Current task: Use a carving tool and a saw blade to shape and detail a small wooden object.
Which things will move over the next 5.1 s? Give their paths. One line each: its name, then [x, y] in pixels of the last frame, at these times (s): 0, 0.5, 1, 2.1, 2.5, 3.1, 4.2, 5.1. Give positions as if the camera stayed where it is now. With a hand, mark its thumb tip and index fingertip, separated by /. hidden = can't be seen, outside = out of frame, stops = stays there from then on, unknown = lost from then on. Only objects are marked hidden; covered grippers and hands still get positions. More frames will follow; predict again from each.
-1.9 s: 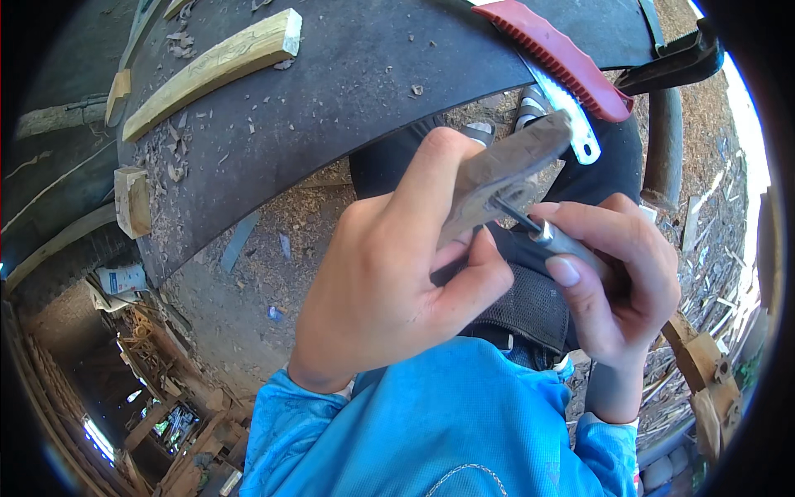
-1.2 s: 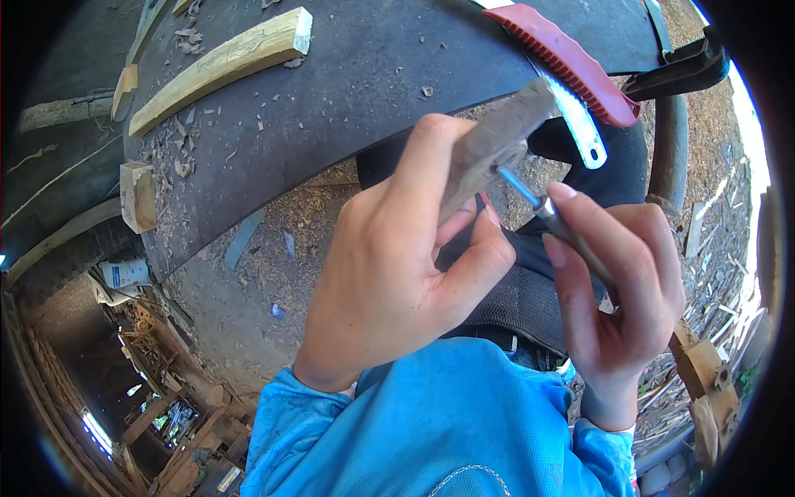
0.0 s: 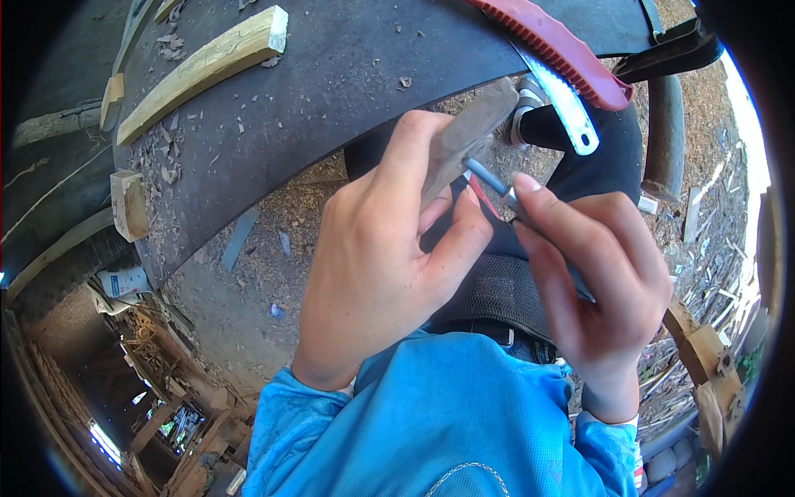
carved wooden stick: [447, 155] [446, 151] [427, 178] [415, 193] [356, 169] [369, 132] [304, 137] [314, 156]
small carving gouge with wooden handle: [522, 205] [530, 185] [558, 209] [544, 226] [508, 125] outside stops
long metal saw blade: [525, 58] [525, 58] [525, 58] [525, 58] [525, 58] [525, 58] [440, 45] [473, 18]
left hand: [474, 195]/[464, 133] [485, 192]/[475, 127] [505, 199]/[472, 162] [531, 269]/[445, 174] [420, 211]/[390, 112] [414, 165]/[374, 88] [384, 143]/[353, 90] [411, 155]/[367, 101]
right hand: [541, 233]/[536, 187] [552, 222]/[552, 176] [589, 219]/[556, 188] [529, 252]/[534, 178] [544, 175]/[519, 94] [555, 129]/[562, 62] [490, 224]/[464, 222] [480, 195]/[479, 197]

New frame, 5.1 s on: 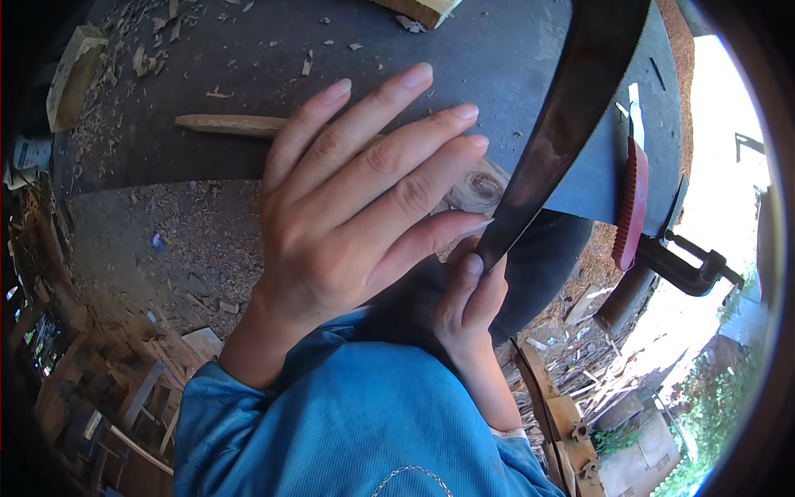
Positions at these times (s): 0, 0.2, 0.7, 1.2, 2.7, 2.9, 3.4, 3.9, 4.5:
carved wooden stick: [360, 152] [351, 150] [349, 143] [345, 144] [359, 140] [356, 140] [358, 139] [363, 126] [388, 158]
long metal saw blade: [565, 118] [544, 107] [543, 94] [535, 106] [529, 108] [530, 105] [523, 104] [534, 131] [599, 147]
left hand: [469, 219]/[467, 143] [465, 219]/[470, 148] [463, 213]/[467, 139] [464, 206]/[468, 135] [463, 202]/[476, 138] [464, 195]/[478, 130] [462, 203]/[473, 136] [462, 193]/[477, 123] [475, 193]/[466, 140]
right hand: [464, 253]/[458, 250] [474, 250]/[468, 248] [471, 223]/[464, 221] [472, 241]/[466, 235] [478, 245]/[474, 237] [480, 246]/[475, 241] [480, 252]/[476, 244] [488, 253]/[480, 252] [497, 257]/[464, 246]

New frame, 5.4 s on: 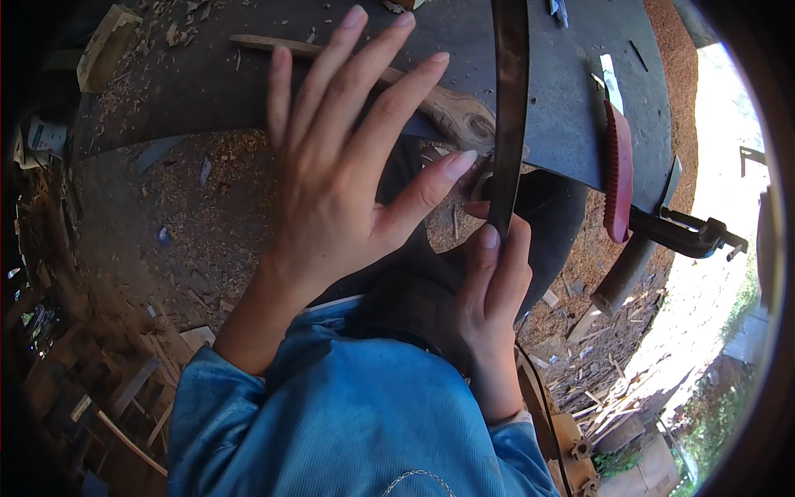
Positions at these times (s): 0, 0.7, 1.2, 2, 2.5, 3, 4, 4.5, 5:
carved wooden stick: [393, 78] [423, 82] hidden hidden hidden [419, 65] [412, 57] [416, 58] [419, 60]
long metal saw blade: [512, 93] [523, 108] [521, 134] [534, 107] [589, 122] hidden hidden hidden [635, 99]
left hand: [455, 154]/[446, 66] [458, 162]/[447, 88] unknown
right hand: [485, 229]/[481, 203] [475, 247]/[480, 221] [482, 274]/[490, 249] [462, 224]/[471, 199] [436, 170]/[438, 142] unknown

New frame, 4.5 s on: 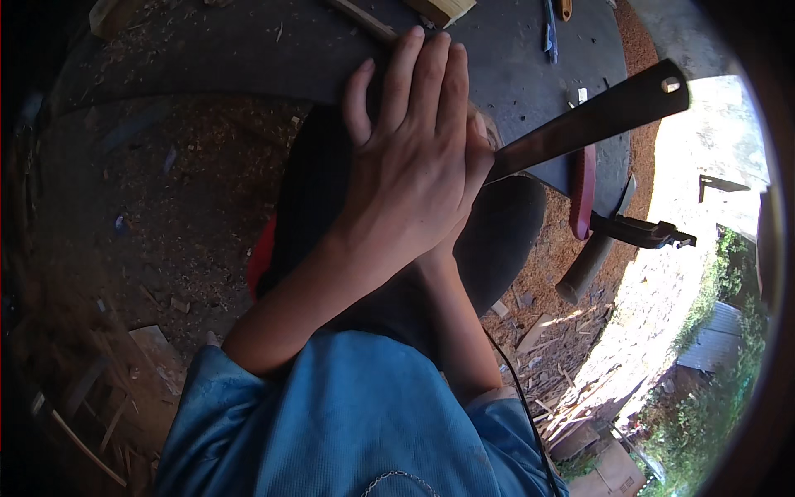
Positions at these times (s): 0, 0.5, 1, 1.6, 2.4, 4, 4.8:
long metal saw blade: hidden [600, 123] [569, 124] [596, 124] [590, 119] [532, 100] [570, 152]

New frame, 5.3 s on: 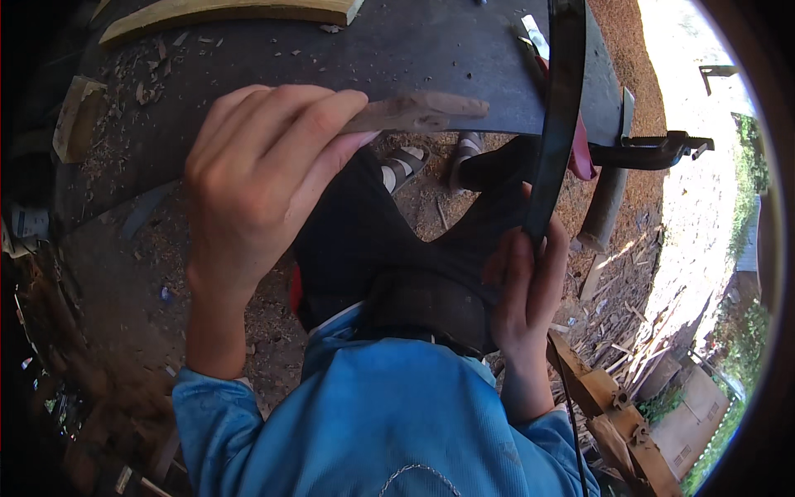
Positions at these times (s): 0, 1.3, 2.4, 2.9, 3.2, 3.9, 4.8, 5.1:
carved wooden stick: [363, 119] [292, 92] [383, 161] [411, 183] [425, 202] [476, 152] [404, 88] [468, 72]
long metal saw blade: [562, 112] [465, 84] [404, 5] stops
left hand: [345, 141]/[361, 103] [317, 110]/[288, 70] [405, 181]/[377, 135] [429, 209]/[411, 160] [442, 234]/[426, 183] [379, 201]/[376, 149] [361, 120]/[359, 90] [427, 163]/[415, 97]
right hand: [526, 239]/[532, 194] [489, 115]/[478, 54] [615, 106]/[518, 80] [595, 154]/[556, 122] [635, 194]/[612, 152] [654, 142]/[611, 78] [550, 176]/[543, 152] [482, 185]/[467, 117]

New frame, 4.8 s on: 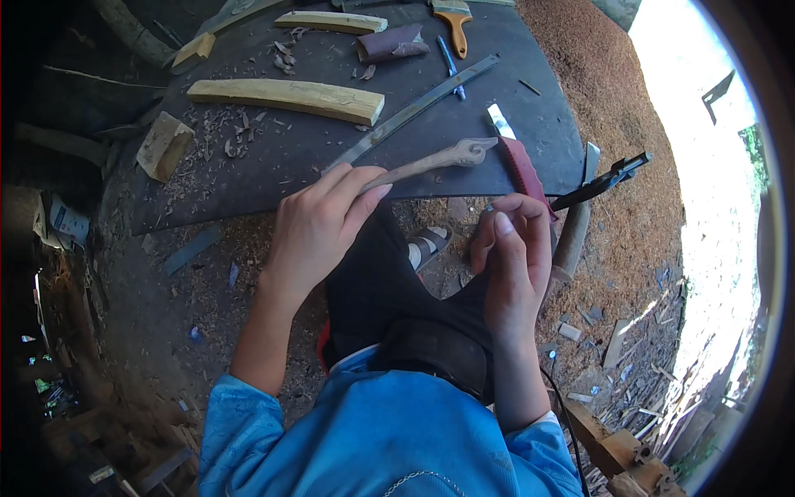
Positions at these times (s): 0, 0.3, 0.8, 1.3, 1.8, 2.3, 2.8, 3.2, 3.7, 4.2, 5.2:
carved wooden stick: [410, 170] [444, 157] [486, 111] hidden hidden [727, 86] [665, 42] outside [658, 12] [648, 230] [600, 301]
left hand: [382, 191]/[382, 172] [420, 216]/[414, 175] [472, 233]/[426, 116] [452, 190]/[460, 99] [690, 114]/[700, 101] [671, 122]/[666, 103] [640, 86]/[640, 64] outside [639, 62]/[647, 16] [637, 99]/[645, 84] [682, 167]/[659, 149]
right hand: [505, 219]/[502, 205] [451, 225]/[448, 187] [438, 167]/[456, 148] unknown

